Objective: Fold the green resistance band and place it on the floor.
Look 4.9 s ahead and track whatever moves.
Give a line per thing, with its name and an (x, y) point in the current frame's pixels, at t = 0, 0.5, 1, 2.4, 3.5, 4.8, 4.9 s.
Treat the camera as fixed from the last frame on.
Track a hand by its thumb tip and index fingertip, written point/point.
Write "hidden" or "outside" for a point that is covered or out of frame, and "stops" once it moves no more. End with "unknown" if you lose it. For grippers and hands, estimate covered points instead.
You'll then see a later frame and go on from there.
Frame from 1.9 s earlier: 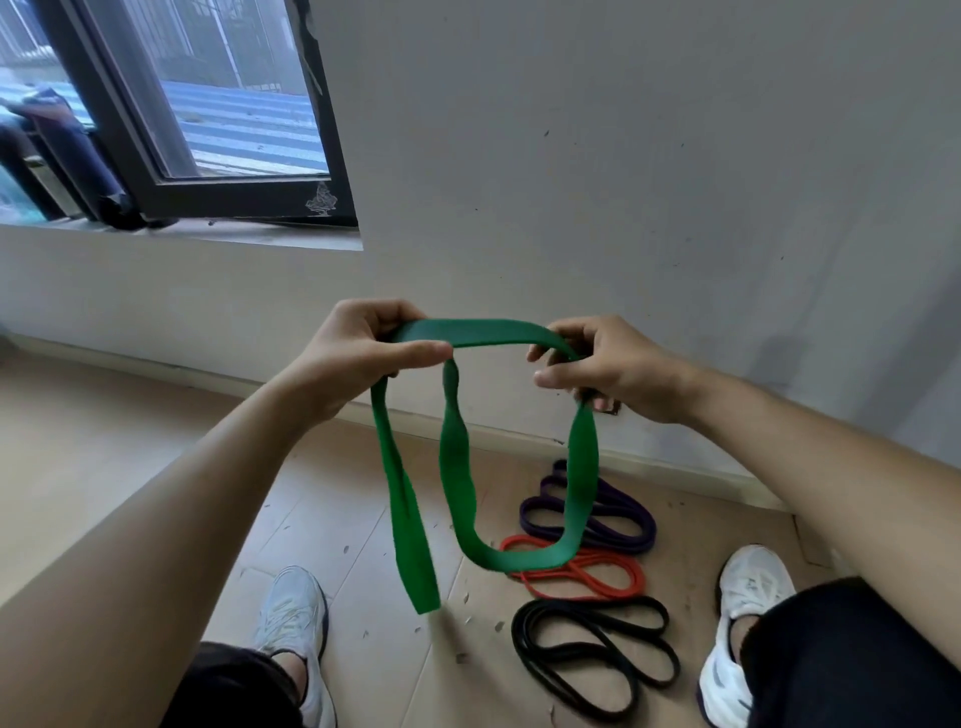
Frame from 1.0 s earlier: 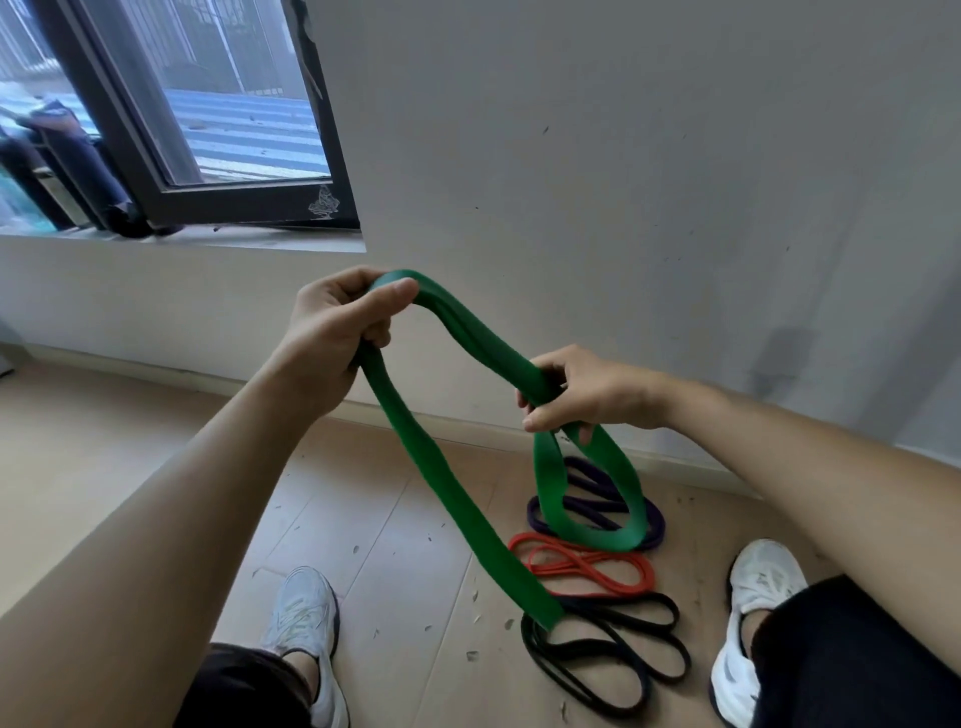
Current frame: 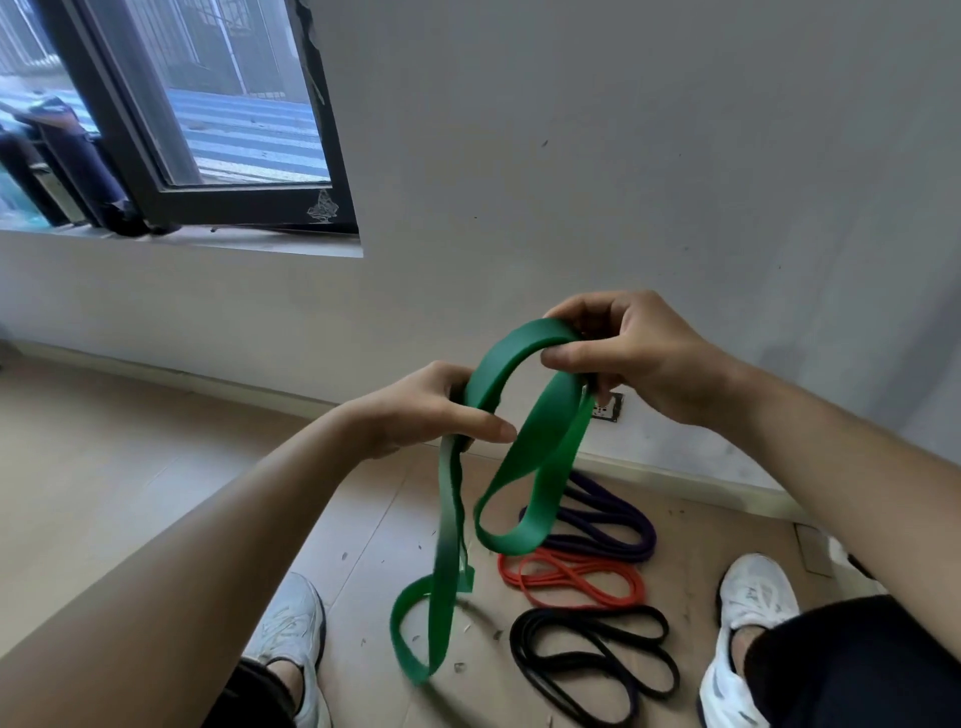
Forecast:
green resistance band: (503, 405) (514, 434) (500, 425) (482, 387) (481, 451) (531, 432) (531, 465)
left hand: (513, 438)/(487, 422) (534, 398)/(540, 385) (494, 325)/(482, 340) (443, 303)/(438, 324) (506, 379)/(498, 390) (526, 365)/(531, 356) (543, 370)/(544, 361)
right hand: (551, 358)/(538, 340) (537, 366)/(531, 345) (553, 450)/(541, 439) (628, 298)/(619, 328) (494, 400)/(486, 377) (564, 415)/(551, 392) (545, 394)/(536, 375)

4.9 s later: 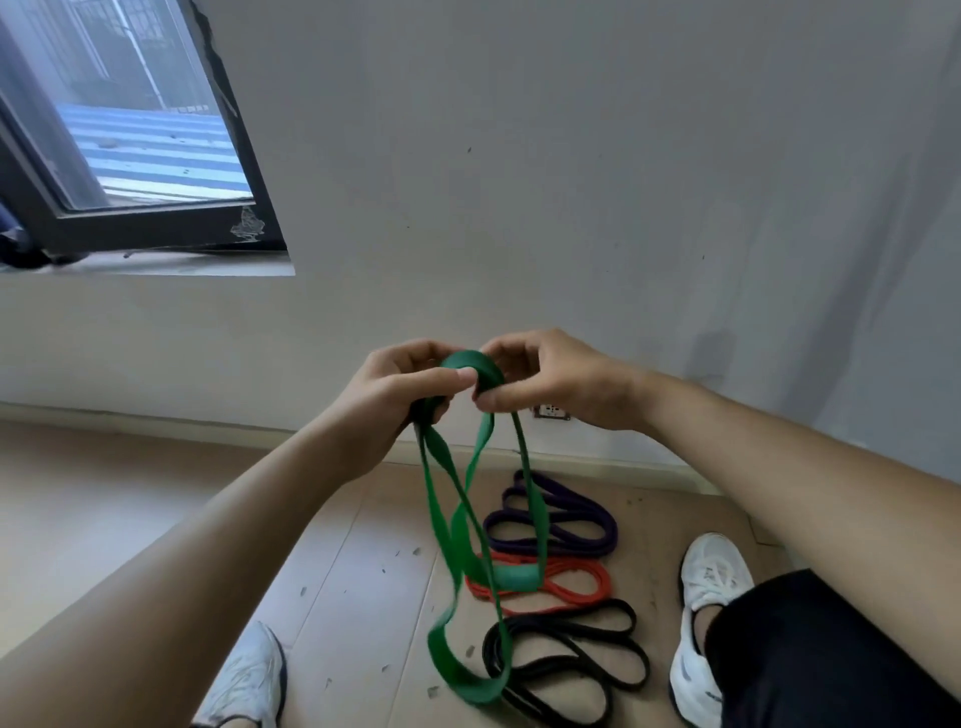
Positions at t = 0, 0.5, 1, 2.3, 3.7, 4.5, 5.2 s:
green resistance band: (473, 480) (490, 431) (474, 470) (457, 460) (527, 400) (459, 462) (471, 453)
left hand: (475, 382)/(477, 372) (460, 438)/(452, 429) (457, 364)/(461, 343) (465, 396)/(458, 360) (524, 431)/(518, 419) (485, 441)/(484, 423) (461, 443)/(459, 418)
right hand: (482, 405)/(472, 386) (488, 332)/(480, 329) (476, 415)/(469, 390) (474, 368)/(467, 330) (648, 339)/(630, 313) (493, 436)/(481, 405) (489, 413)/(480, 391)

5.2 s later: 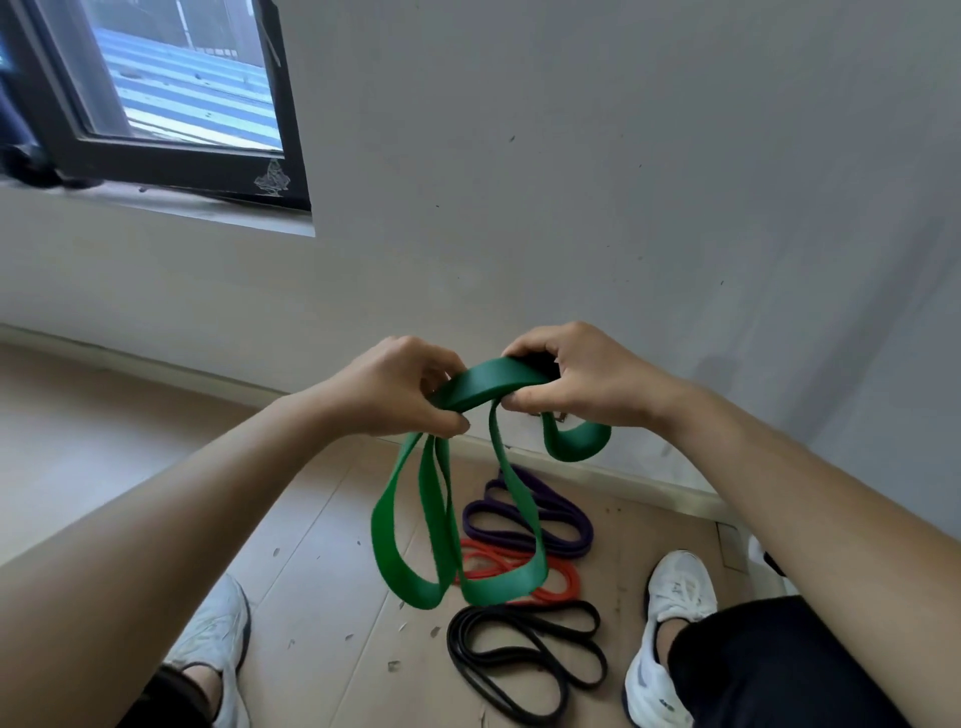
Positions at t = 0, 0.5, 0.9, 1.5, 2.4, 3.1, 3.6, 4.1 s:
green resistance band: (480, 435) (495, 420) (509, 384) (512, 433) (506, 457) (524, 469) (554, 476) (512, 515)
left hand: (472, 424)/(472, 400) (502, 433)/(505, 401) (510, 408)/(506, 371) (521, 396)/(523, 353) (513, 381)/(518, 376) (534, 467)/(511, 393) (563, 483)/(529, 395) (481, 539)/(486, 473)
right hand: (504, 399)/(497, 377) (518, 355)/(511, 334) (594, 332)/(576, 325) (526, 397)/(515, 346) (533, 416)/(503, 330) (566, 397)/(541, 355) (577, 381)/(559, 361) (580, 445)/(567, 427)

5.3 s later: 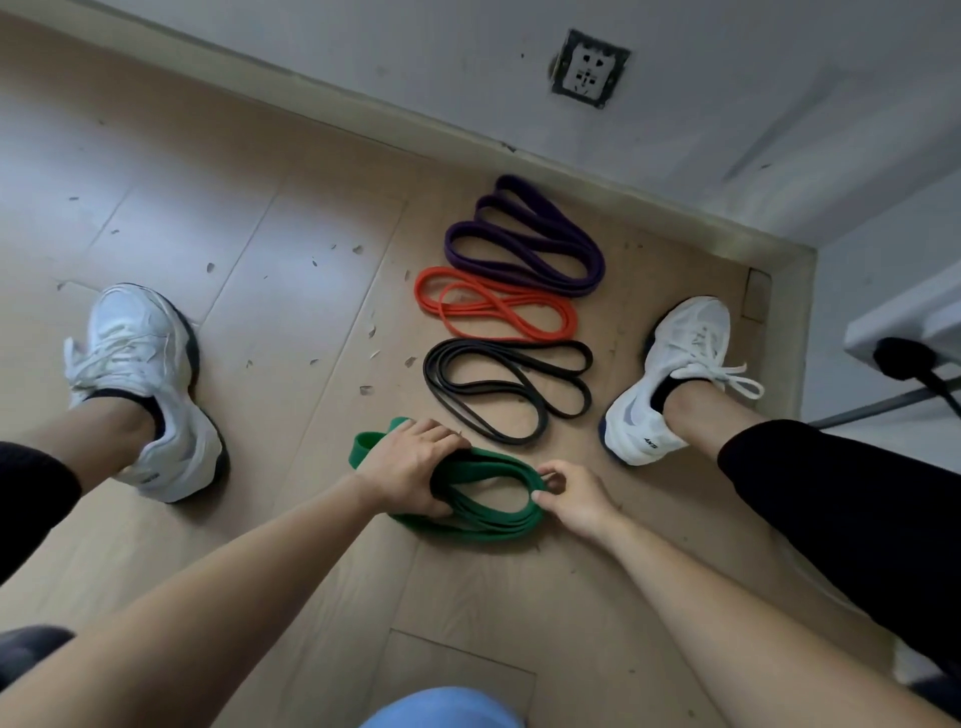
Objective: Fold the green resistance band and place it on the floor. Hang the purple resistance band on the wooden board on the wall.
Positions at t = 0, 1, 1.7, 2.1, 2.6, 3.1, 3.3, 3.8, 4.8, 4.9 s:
green resistance band: (466, 485) (446, 437) stops
purple resistance band: (526, 240) (526, 240) (519, 213) (544, 208) (603, 116) outside outside hidden outside outside
left hand: (457, 512)/(468, 444) (497, 277)/(498, 266) (512, 289)/(496, 254) (547, 187)/(528, 154) outside unknown
right hand: (532, 500)/(535, 480) (590, 300)/(586, 266) (569, 219)/(575, 218) (561, 149)/(572, 156) outside unknown

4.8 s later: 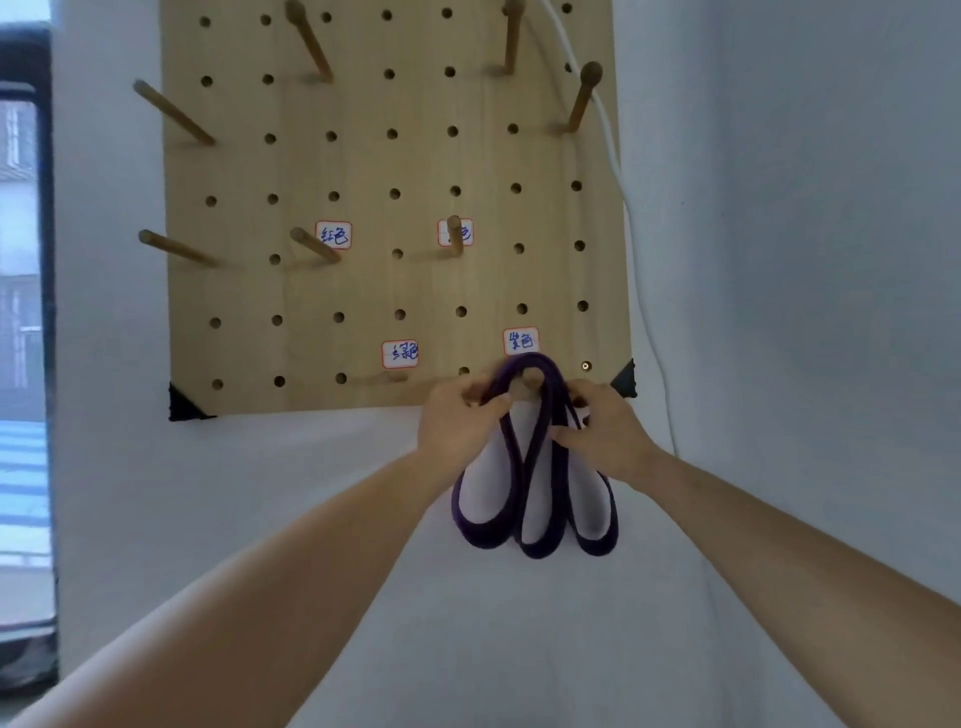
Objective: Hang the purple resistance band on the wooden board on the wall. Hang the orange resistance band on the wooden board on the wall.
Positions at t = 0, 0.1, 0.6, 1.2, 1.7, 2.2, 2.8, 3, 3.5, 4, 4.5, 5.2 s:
purple resistance band: (533, 458) (535, 455) (578, 431) stops
orange resistance band: outside outside outside outside outside outside outside outside outside (284, 557) (305, 369) (330, 350)
left hand: (510, 396)/(511, 389) (499, 429)/(495, 412) outside outside outside outside outside outside (274, 724)/outside (220, 453)/(240, 465) (230, 268)/(254, 277) (292, 263)/(298, 263)
right hand: (554, 433)/(555, 399) (553, 448)/(560, 399) outside outside outside outside outside outside outside (322, 443)/(311, 445) (343, 272)/(327, 269) (345, 277)/(344, 252)

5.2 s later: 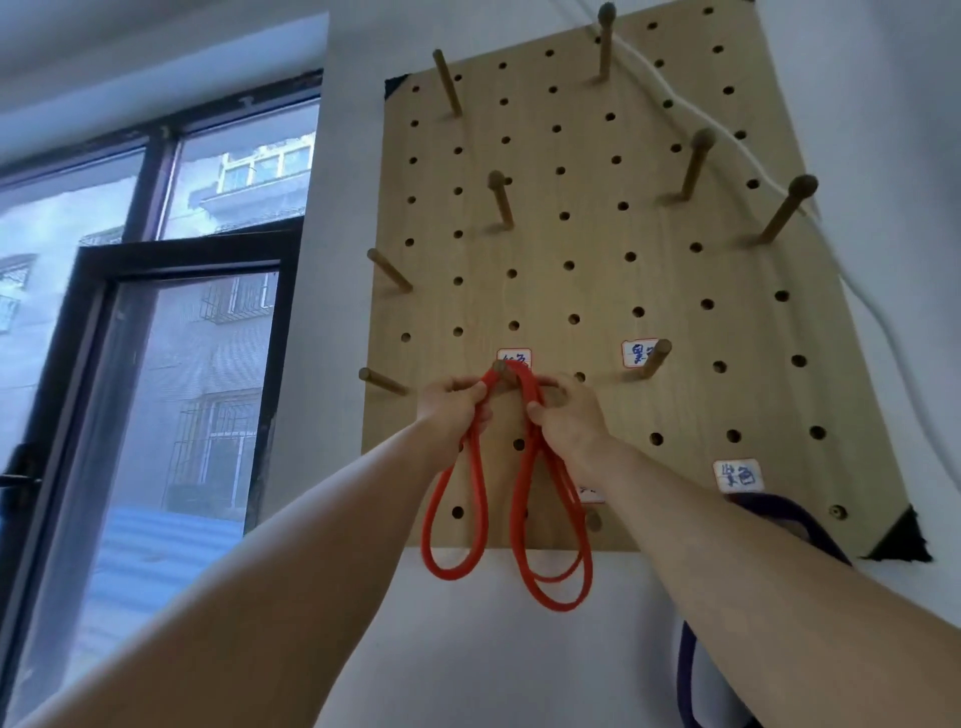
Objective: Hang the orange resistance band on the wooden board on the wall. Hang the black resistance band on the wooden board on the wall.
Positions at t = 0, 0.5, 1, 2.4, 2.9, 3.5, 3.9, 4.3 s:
left hand: (480, 391)/(483, 390) (471, 446)/(481, 434) outside unknown
right hand: (532, 403)/(530, 378) (553, 439)/(545, 420) outside unknown

